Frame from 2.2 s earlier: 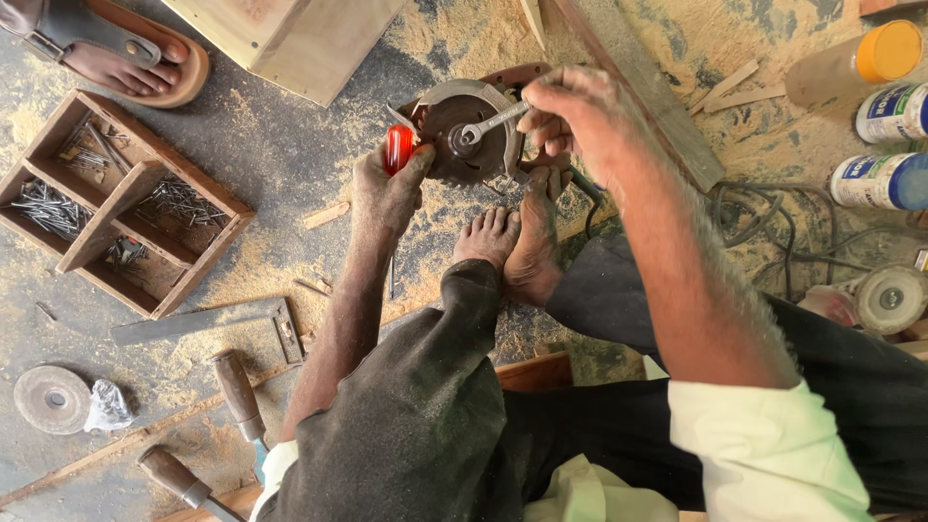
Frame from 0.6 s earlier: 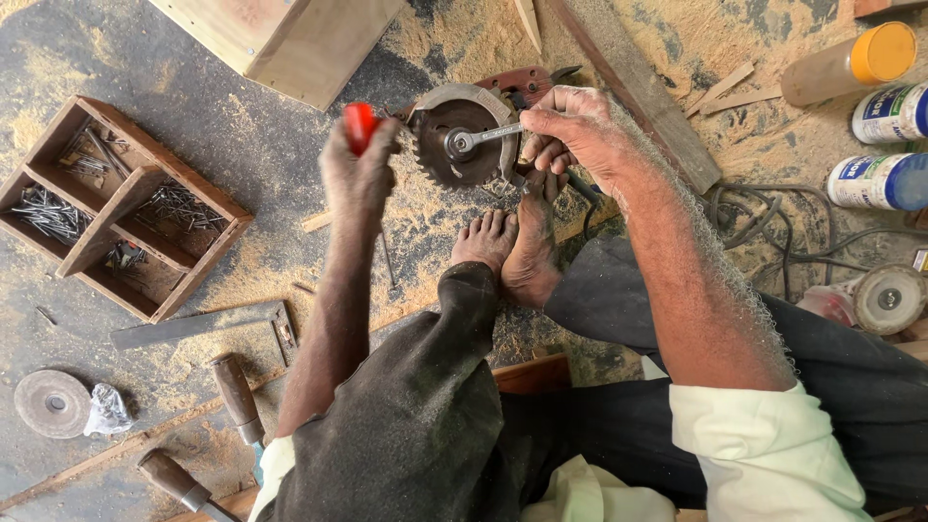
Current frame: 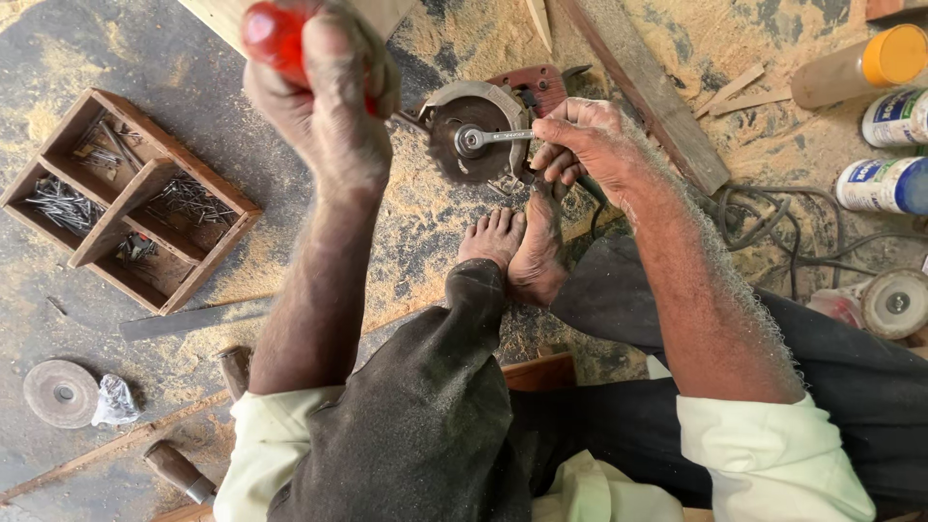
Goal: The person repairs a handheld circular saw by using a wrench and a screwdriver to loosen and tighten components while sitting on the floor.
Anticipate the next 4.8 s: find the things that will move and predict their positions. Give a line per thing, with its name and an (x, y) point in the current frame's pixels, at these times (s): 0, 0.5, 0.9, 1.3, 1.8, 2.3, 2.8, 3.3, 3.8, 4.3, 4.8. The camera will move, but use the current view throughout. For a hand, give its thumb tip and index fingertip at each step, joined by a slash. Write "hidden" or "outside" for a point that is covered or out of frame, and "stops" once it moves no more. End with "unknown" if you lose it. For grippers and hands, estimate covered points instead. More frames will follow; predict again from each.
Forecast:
red-handled screwdriver: (312, 61) (376, 28) (408, 38) (450, 103) (376, 33) (390, 33) (403, 32) (462, 26) (506, 36) (393, 162) (468, 150)
steel wrench: (506, 136) (505, 133) (506, 139) (514, 136) (501, 130) (498, 129) (499, 134) (495, 162) (472, 179) (490, 162) (517, 154)
left hand: (326, 35)/(361, 41) (422, 13)/(415, 5) (461, 46)/(436, 22) (504, 103)/(480, 98) (425, 24)/(407, 6) (437, 33)/(421, 7) (435, 60)/(428, 20) (516, 23)/(492, 44) (553, 48)/(523, 56) (443, 174)/(448, 180) (515, 157)/(501, 156)
right hand: (541, 127)/(545, 136) (537, 120)/(543, 128) (536, 128)/(541, 138) (534, 127)/(538, 136) (530, 117)/(538, 124) (526, 114)/(534, 119) (527, 124)/(536, 131) (518, 169)/(526, 192) (480, 190)/(471, 205) (504, 176)/(509, 189) (521, 151)/(534, 163)

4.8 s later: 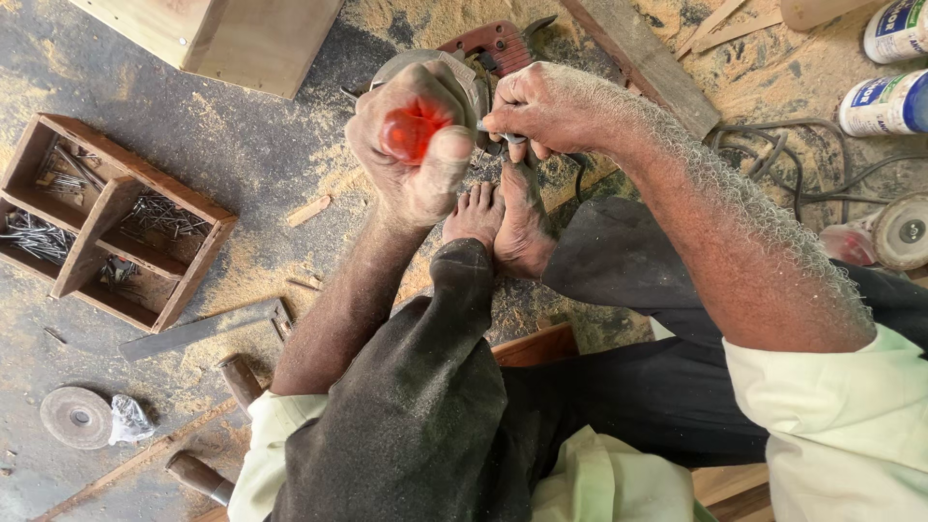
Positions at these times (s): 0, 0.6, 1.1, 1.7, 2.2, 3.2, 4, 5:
red-handled screwdriver: (415, 130) (455, 138) (418, 152) (220, 68) (285, 32) (294, 27) (356, 97) (355, 86)
steel wrench: (484, 128) (482, 151) (481, 169) (445, 162) (445, 158) (445, 150) (449, 148) (437, 157)
left hand: (463, 130)/(454, 132) (517, 151)/(485, 147) (464, 159)/(457, 158) (249, 56)/(288, 49) (327, 6)/(330, 39) outside/(344, 31) outside/(349, 26) outside/(352, 14)
right hand: (487, 124)/(503, 134) (486, 140)/(503, 136) (472, 146)/(488, 165) (450, 178)/(465, 189) (453, 176)/(468, 185) (459, 163)/(478, 183) (463, 160)/(480, 179) (446, 175)/(453, 190)

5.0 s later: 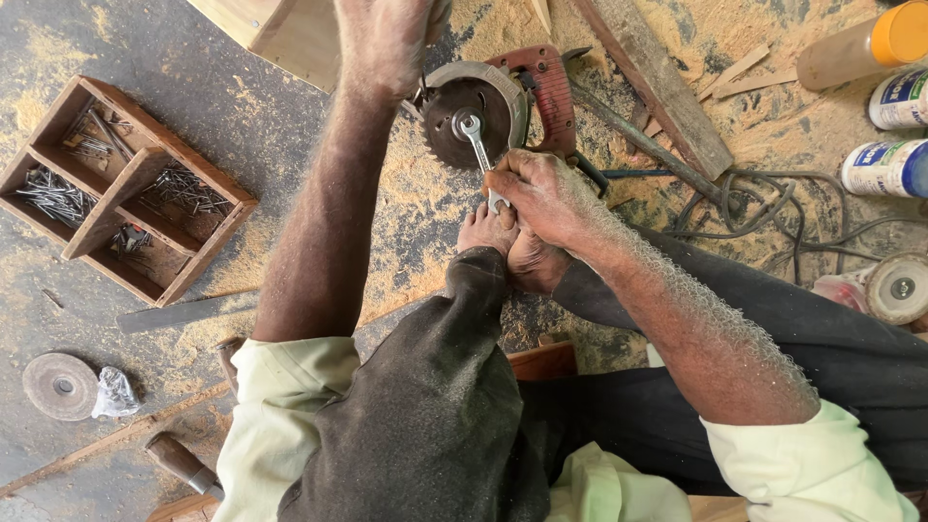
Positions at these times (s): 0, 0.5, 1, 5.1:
red-handled screwdriver: (420, 80) (416, 55) hidden hidden
steel wrench: (483, 160) (487, 154) (492, 151) (512, 129)
left hand: outside/(429, 11) outside/(405, 18) unknown
right hand: (490, 177)/(493, 193) (495, 166)/(498, 182) (493, 164)/(490, 176) (486, 108)/(479, 87)

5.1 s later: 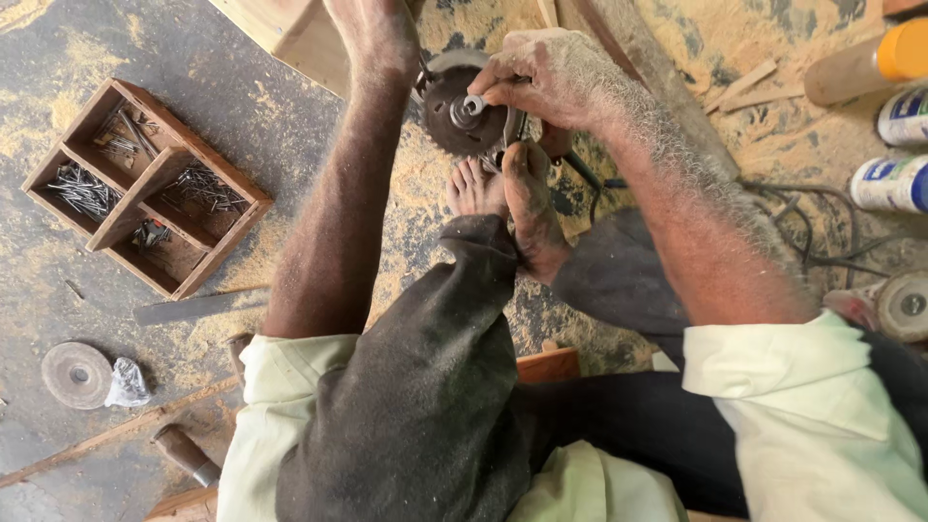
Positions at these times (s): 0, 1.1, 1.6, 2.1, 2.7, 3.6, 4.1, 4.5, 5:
red-handled screwdriver: hidden (420, 14) hidden hidden (395, 190) stops
steel wrench: (512, 125) (516, 119) (507, 83) (496, 42) (477, 72) (470, 85) (483, 77) (541, 185) hidden
dark toothed saw blade: (463, 116) (463, 116) (463, 116) (463, 116) (463, 116) (460, 84) (465, 81) (473, 83) (461, 85)
small metal blade bolt: (473, 104) (467, 93) (459, 82) stops
right hand: (487, 103)/(482, 83) (483, 99)/(478, 80) (496, 84)/(481, 62) (495, 67)/(491, 30) (474, 89)/(481, 59) (466, 96)/(469, 71) (475, 89)/(484, 67) (548, 194)/(564, 184) (492, 97)/(484, 68)

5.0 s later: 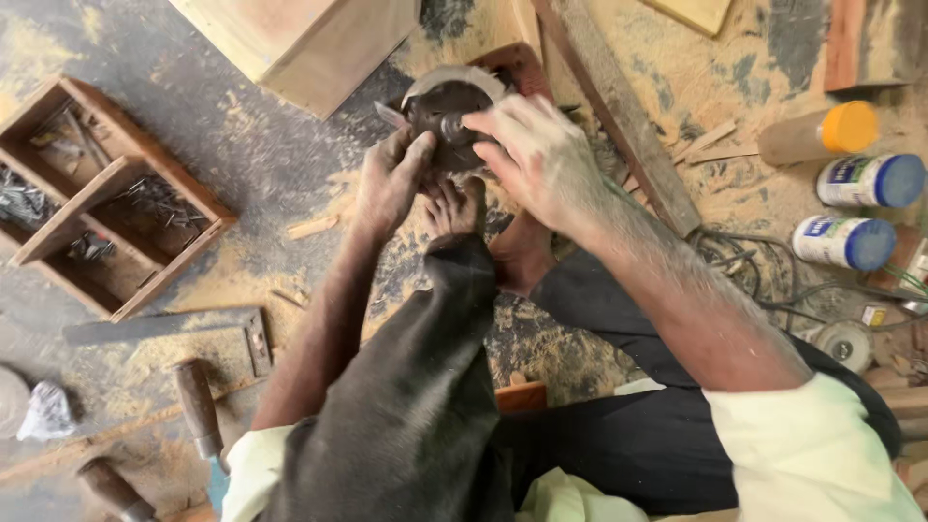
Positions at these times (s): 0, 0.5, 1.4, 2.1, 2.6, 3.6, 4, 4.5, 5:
dark toothed saw blade: (450, 126) (443, 102) (432, 100) (440, 114) (437, 142) (448, 135) (444, 128) (448, 104) (429, 110)
small metal blade bolt: (454, 125) (454, 106) (449, 105) (451, 113) (451, 120) (450, 132) (449, 121) (445, 112) (441, 102)
left hand: (429, 131)/(439, 134) (433, 131)/(446, 137) (426, 129)/(443, 127) (434, 136)/(448, 133) (432, 133)/(446, 131) (441, 133)/(450, 133) (442, 126)/(449, 120) (452, 112)/(452, 98) (426, 121)/(442, 112)
right hand: (484, 151)/(479, 123) (454, 123)/(463, 96) (441, 120)/(458, 94) (449, 123)/(465, 107) (429, 130)/(449, 114) (447, 139)/(458, 121) (443, 126)/(460, 110) (439, 104)/(465, 82) (435, 115)/(447, 79)

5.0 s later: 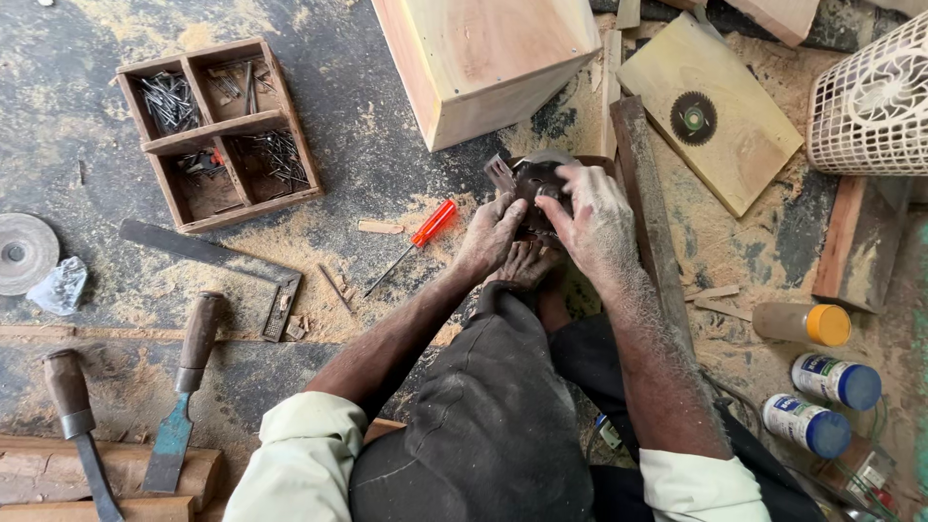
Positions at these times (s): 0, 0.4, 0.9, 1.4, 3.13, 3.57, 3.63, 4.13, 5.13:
dark toothed saw blade: (539, 196) (540, 194) (557, 193) (556, 194) outside hidden hidden hidden outside
saw blade with green center: (693, 117) (693, 117) (693, 117) (693, 117) (693, 117) (693, 117) (693, 117) (698, 92) (264, 368)
small metal blade bolt: (548, 194) (549, 194) (595, 180) hidden hidden hidden hidden hidden hidden
left hand: (520, 204)/(530, 204) (523, 205)/(533, 208) (530, 206)/(537, 205) (532, 200)/(545, 211) outside (336, 178)/(336, 140) (498, 160)/(497, 128) (685, 140)/(719, 89) (260, 400)/(271, 384)
right hand: (543, 200)/(563, 181) (549, 199)/(556, 184) (600, 178)/(599, 169) (552, 206)/(574, 180) (694, 166)/(708, 153) outside outside outside (534, 207)/(526, 187)

